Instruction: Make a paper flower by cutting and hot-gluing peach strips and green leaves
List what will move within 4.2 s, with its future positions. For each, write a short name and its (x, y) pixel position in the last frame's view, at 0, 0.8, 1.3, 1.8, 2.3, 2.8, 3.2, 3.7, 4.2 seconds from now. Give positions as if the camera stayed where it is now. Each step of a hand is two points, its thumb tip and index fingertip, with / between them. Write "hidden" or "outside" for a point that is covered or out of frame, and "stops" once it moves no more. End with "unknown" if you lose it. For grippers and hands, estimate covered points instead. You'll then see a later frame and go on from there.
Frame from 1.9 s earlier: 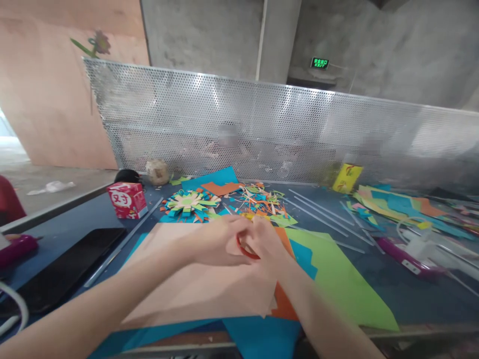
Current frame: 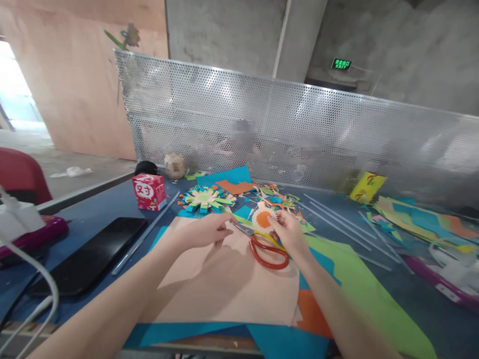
red and yellow scissors: (262, 244) (257, 244) (260, 241) (267, 214) (270, 211) (295, 201) (306, 203) (281, 212) (298, 208)
peach paper flower with orange center: (263, 218) (232, 244) stops
small peach paper sheet: hidden hidden hidden hidden hidden (280, 295) (264, 233) (249, 211) (214, 190)
left hand: (230, 241)/(238, 230) (233, 225)/(235, 215) (263, 296)/(274, 256) (220, 221)/(231, 203) (233, 230)/(242, 221) unknown
right hand: (268, 216)/(272, 221) (258, 243)/(258, 239) (262, 244)/(262, 241) (269, 221)/(273, 210) (273, 219)/(277, 209) (292, 207)/(297, 198) (299, 204)/(308, 203) (275, 215)/(286, 212) (288, 215)/(305, 211)

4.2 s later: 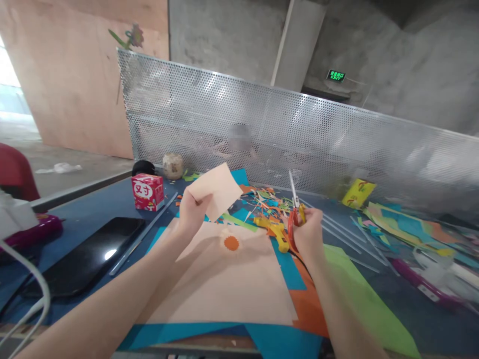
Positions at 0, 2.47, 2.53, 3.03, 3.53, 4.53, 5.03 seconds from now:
red and yellow scissors: (296, 211) hidden hidden (272, 228) stops
small peach paper sheet: (215, 191) (224, 190) (224, 190) (226, 192) stops
left hand: (215, 195)/(208, 187) (215, 191)/(214, 191) (215, 191)/(214, 191) (217, 192)/(216, 192) stops

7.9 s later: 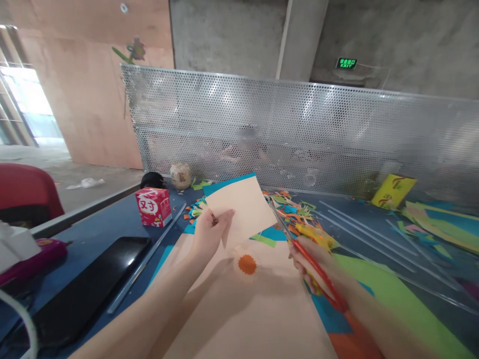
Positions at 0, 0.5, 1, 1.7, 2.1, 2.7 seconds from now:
red and yellow scissors: hidden (297, 246) (294, 250) (292, 253) (293, 254) (294, 256)
small peach paper sheet: (241, 209) (241, 209) (229, 202) (235, 202) stops
left hand: (233, 211)/(231, 208) (235, 211)/(232, 209) (222, 205)/(219, 203) stops

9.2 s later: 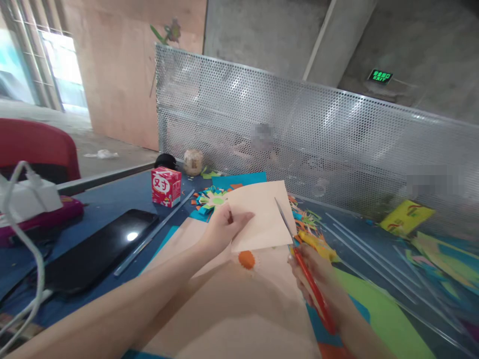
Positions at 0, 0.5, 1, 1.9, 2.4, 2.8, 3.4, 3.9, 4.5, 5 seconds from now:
red and yellow scissors: hidden hidden hidden (304, 252) (307, 254) (280, 280) (318, 256) (304, 253) (319, 253) (314, 251)
small peach paper sheet: (260, 215) (263, 224) (263, 229) (262, 238) (260, 294) stops
peach paper strip: hidden hidden hidden (292, 210) (306, 229) (273, 248) (269, 241) (263, 231) (260, 240) (272, 238)
left hand: (255, 215)/(248, 219) (258, 220)/(254, 220) (262, 227)/(258, 228) (264, 235)/(260, 233) (262, 237)/(262, 224) (270, 239)/(273, 226) (266, 233)/(261, 205) (259, 222)/(251, 197) (262, 222)/(256, 210) (262, 226)/(253, 230)

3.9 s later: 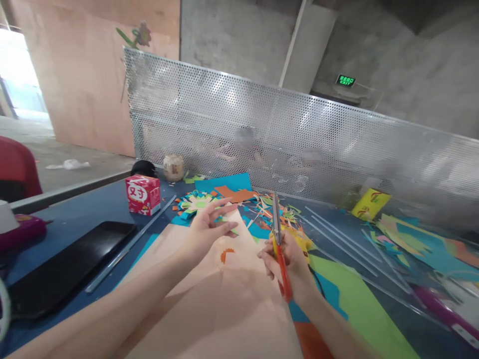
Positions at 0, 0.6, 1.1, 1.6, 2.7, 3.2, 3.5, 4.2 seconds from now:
red and yellow scissors: (278, 245) (290, 244) (287, 242) (289, 247) (270, 252) (269, 255) (268, 256) (267, 259)
peach paper strip: (241, 229) (238, 238) (250, 235) (248, 265) (212, 194) (223, 204) stops
left hand: (236, 221)/(229, 199) (238, 221)/(235, 210) (238, 225)/(232, 230) (247, 262)/(246, 264) (217, 203)/(213, 204) (228, 212)/(223, 213) stops
right hand: (259, 250)/(270, 245) (266, 250)/(271, 239) (263, 244)/(275, 241) (268, 246)/(278, 240) (259, 262)/(267, 259) unknown

